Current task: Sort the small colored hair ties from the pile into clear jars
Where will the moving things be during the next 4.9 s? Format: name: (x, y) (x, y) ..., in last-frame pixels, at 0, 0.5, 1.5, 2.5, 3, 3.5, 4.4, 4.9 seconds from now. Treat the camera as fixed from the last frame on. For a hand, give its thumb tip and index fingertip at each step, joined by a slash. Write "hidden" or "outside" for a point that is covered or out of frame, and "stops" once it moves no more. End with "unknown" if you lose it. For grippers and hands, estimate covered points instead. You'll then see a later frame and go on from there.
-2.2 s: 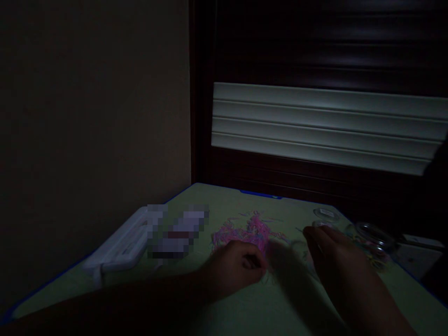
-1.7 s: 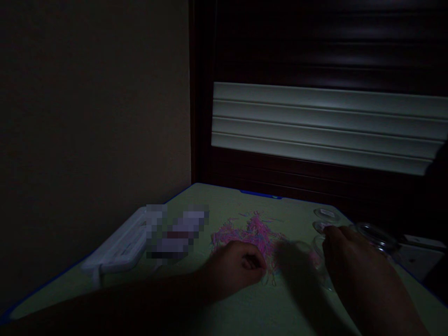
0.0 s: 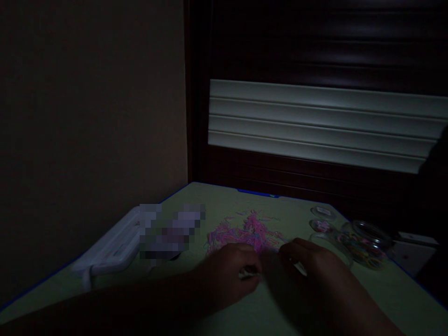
left hand: (259, 280)/(262, 281) (262, 288)/(265, 281) (256, 276)/(253, 286) (254, 274)/(253, 283) (257, 272)/(258, 278) (258, 260)/(261, 262) (261, 261)/(260, 263) (261, 263)/(262, 264)
right hand: (292, 264)/(286, 273) (291, 260)/(284, 270) (292, 262)/(284, 270) (291, 260)/(284, 269) (290, 260)/(283, 269) (285, 261)/(283, 271) (281, 269)/(269, 268) (286, 272)/(270, 273)

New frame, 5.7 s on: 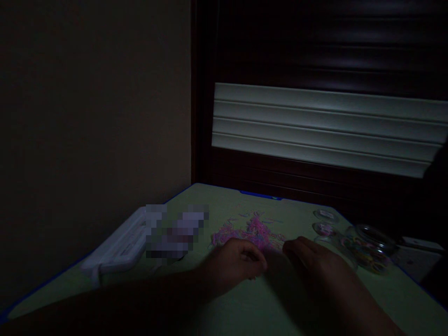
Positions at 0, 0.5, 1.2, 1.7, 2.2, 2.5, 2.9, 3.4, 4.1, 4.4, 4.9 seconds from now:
left hand: (267, 267)/(266, 269) (265, 268)/(263, 270) (265, 268)/(264, 268) (265, 268)/(264, 269) (255, 273)/(260, 278) (254, 273)/(257, 275) (254, 269)/(253, 280) (254, 266)/(254, 278) (264, 251)/(262, 256) (265, 250)/(263, 257) (266, 252)/(265, 261)
right hand: (300, 262)/(285, 261) (338, 248)/(321, 235) (345, 253)/(326, 242) (322, 249)/(305, 240) (297, 261)/(286, 267) (296, 263)/(286, 269) (295, 263)/(287, 270) (296, 265)/(287, 269) (295, 259)/(287, 266) (294, 262)/(282, 264) (281, 268)/(277, 270)

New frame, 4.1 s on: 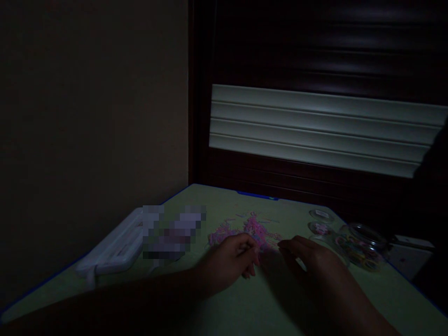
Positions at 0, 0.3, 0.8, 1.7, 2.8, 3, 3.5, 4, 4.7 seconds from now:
small lilac hair tie: (256, 248) (258, 249) (262, 251) (265, 257) (282, 240) (291, 235) hidden hidden hidden
left hand: (260, 250)/(259, 256) (261, 250)/(259, 256) (262, 251)/(261, 260) (265, 256)/(264, 264) (264, 261)/(264, 266) (265, 261)/(264, 265) (265, 260)/(264, 267) (265, 261)/(263, 267) (254, 260)/(262, 266)
right hand: (291, 257)/(282, 265) (290, 260)/(278, 263) (277, 266)/(273, 269) (280, 266)/(273, 272) (301, 252)/(285, 249) (312, 247)/(295, 241) (334, 248)/(317, 236) (328, 247)/(311, 238) (303, 250)/(283, 243)

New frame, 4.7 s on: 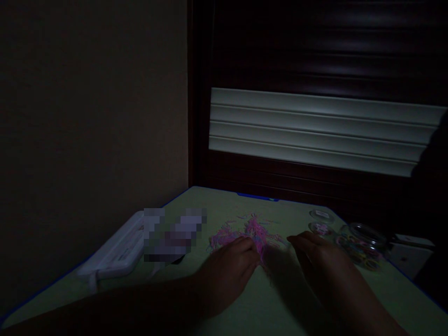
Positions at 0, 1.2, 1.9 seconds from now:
left hand: (256, 261)/(263, 267) (254, 265)/(261, 268) (256, 250)/(259, 255)

